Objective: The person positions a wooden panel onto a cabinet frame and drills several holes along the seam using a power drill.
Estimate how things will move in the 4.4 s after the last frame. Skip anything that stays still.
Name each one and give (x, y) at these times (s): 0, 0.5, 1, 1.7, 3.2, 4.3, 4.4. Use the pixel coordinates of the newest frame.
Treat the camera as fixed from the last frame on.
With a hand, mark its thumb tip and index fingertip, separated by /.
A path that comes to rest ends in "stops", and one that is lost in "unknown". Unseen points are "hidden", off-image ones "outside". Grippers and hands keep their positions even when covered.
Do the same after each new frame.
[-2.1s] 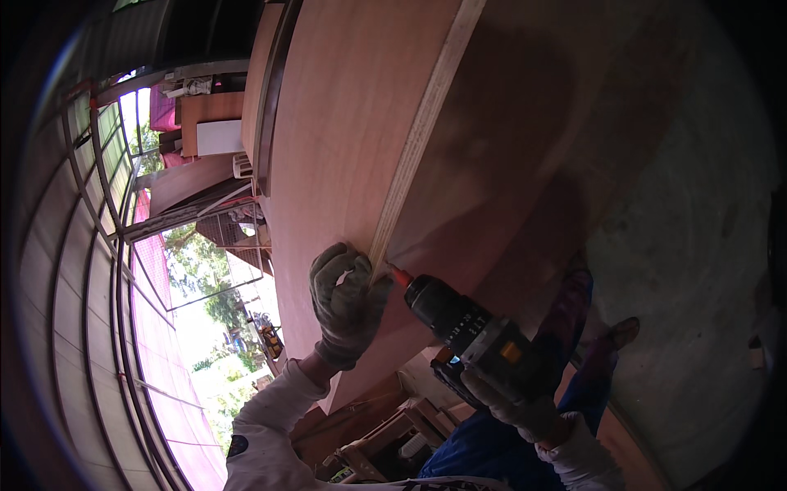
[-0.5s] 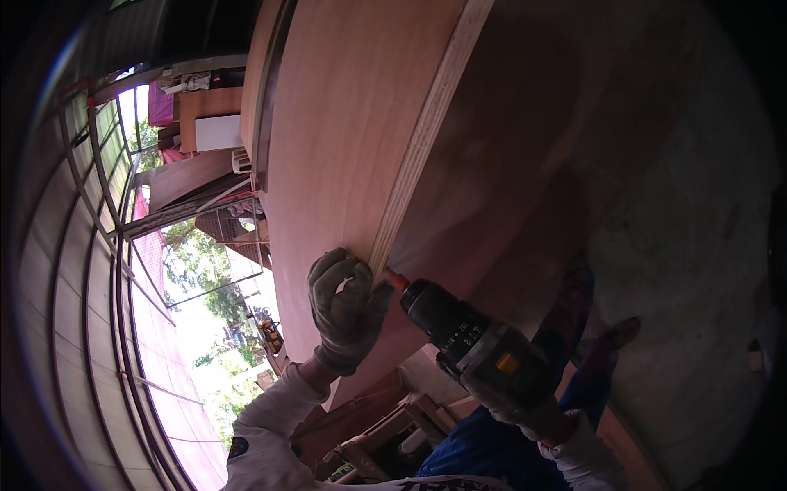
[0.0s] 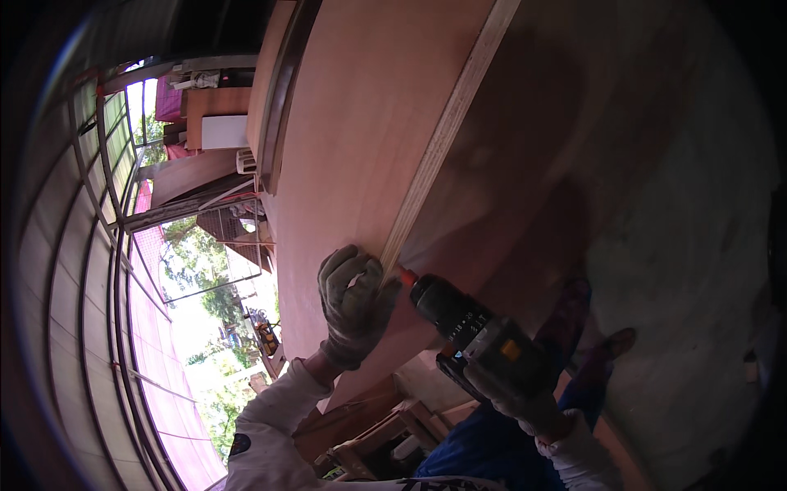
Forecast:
black cordless drill with orange bit: (486, 340) (529, 324) (664, 378) (682, 390) (673, 269) (640, 271) (640, 271)
left hand: (392, 285)/(379, 267) (398, 265)/(385, 250) (412, 254)/(376, 228) (470, 136)/(459, 93) (508, 145)/(460, 129) (506, 153)/(473, 139) (506, 153)/(473, 138)
right hand: (500, 364)/(475, 351) (511, 364)/(516, 333) (643, 405)/(651, 381) (649, 429)/(666, 389) (648, 337)/(644, 301) (611, 324)/(625, 288) (610, 324)/(625, 289)

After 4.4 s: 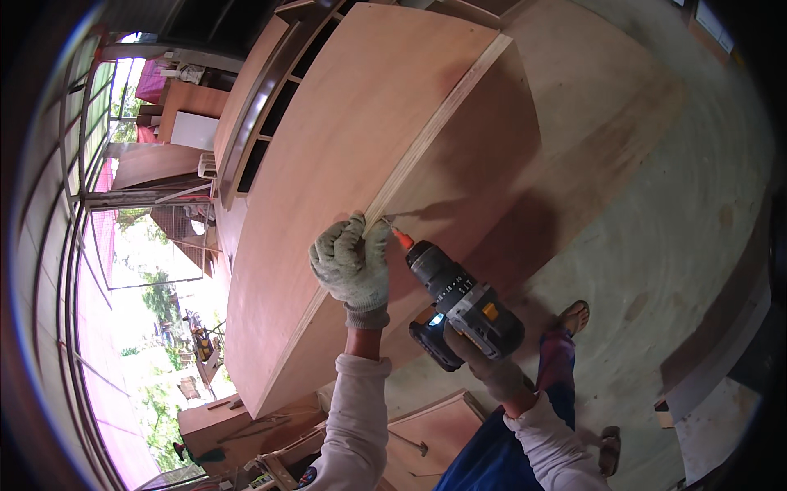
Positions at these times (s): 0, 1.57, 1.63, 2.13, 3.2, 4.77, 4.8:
black cordless drill with orange bit: (470, 307) (458, 321) (455, 322) (454, 322) (451, 317) (459, 325) (460, 320)
left hand: (381, 227)/(361, 218) (357, 255)/(357, 231) (356, 255)/(356, 231) (356, 254)/(355, 231) (352, 255)/(352, 232) (364, 257)/(355, 220) (365, 256)/(356, 217)
right hand: (446, 339)/(454, 317) (438, 363)/(440, 329) (436, 366)/(437, 333) (440, 360)/(424, 347) (435, 348)/(416, 337) (450, 363)/(431, 354) (449, 360)/(431, 346)

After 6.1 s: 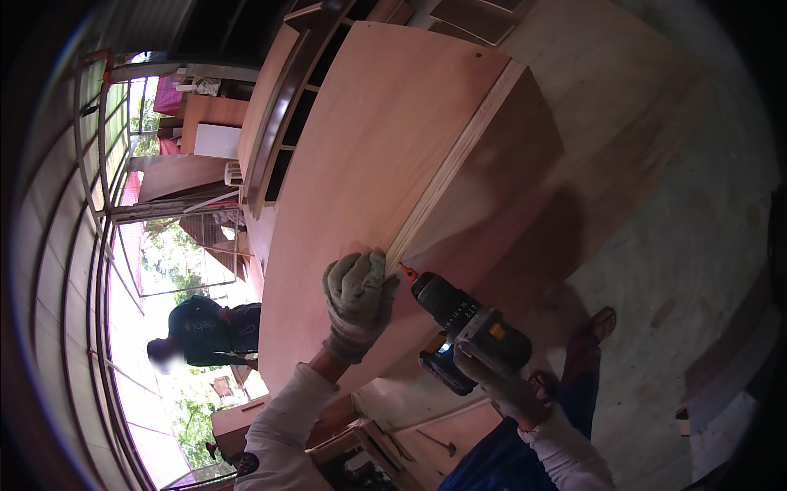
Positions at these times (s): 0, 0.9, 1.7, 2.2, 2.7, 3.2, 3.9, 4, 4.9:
black cordless drill with orange bit: (475, 329) (611, 314) (565, 281) (577, 279) (556, 289) (571, 286) (553, 300) (572, 288) (591, 274)
left hand: (392, 279)/(382, 253) (439, 210)/(435, 172) (486, 171)/(478, 130) (478, 169)/(460, 137) (477, 176)/(456, 140) (474, 177)/(457, 139) (453, 205)/(457, 171) (452, 206)/(457, 170) (459, 204)/(462, 169)
right hand: (459, 364)/(460, 337) (591, 342)/(601, 312) (553, 319)/(541, 302) (555, 324)/(569, 303) (543, 336)/(533, 296) (553, 340)/(556, 304) (568, 323)/(546, 305) (585, 310)/(565, 284) (577, 321)/(581, 294)

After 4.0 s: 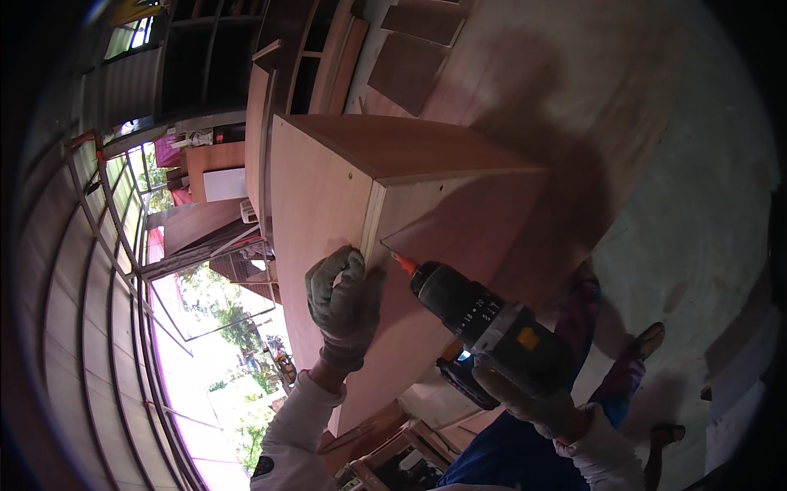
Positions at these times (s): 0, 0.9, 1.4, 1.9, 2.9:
black cordless drill with orange bit: (496, 331) (494, 331) (494, 336) (492, 337) (479, 309)
right hand: (510, 351)/(489, 328) (483, 373)/(469, 358) (507, 350)/(475, 343) (496, 358)/(469, 347) (472, 370)/(465, 337)

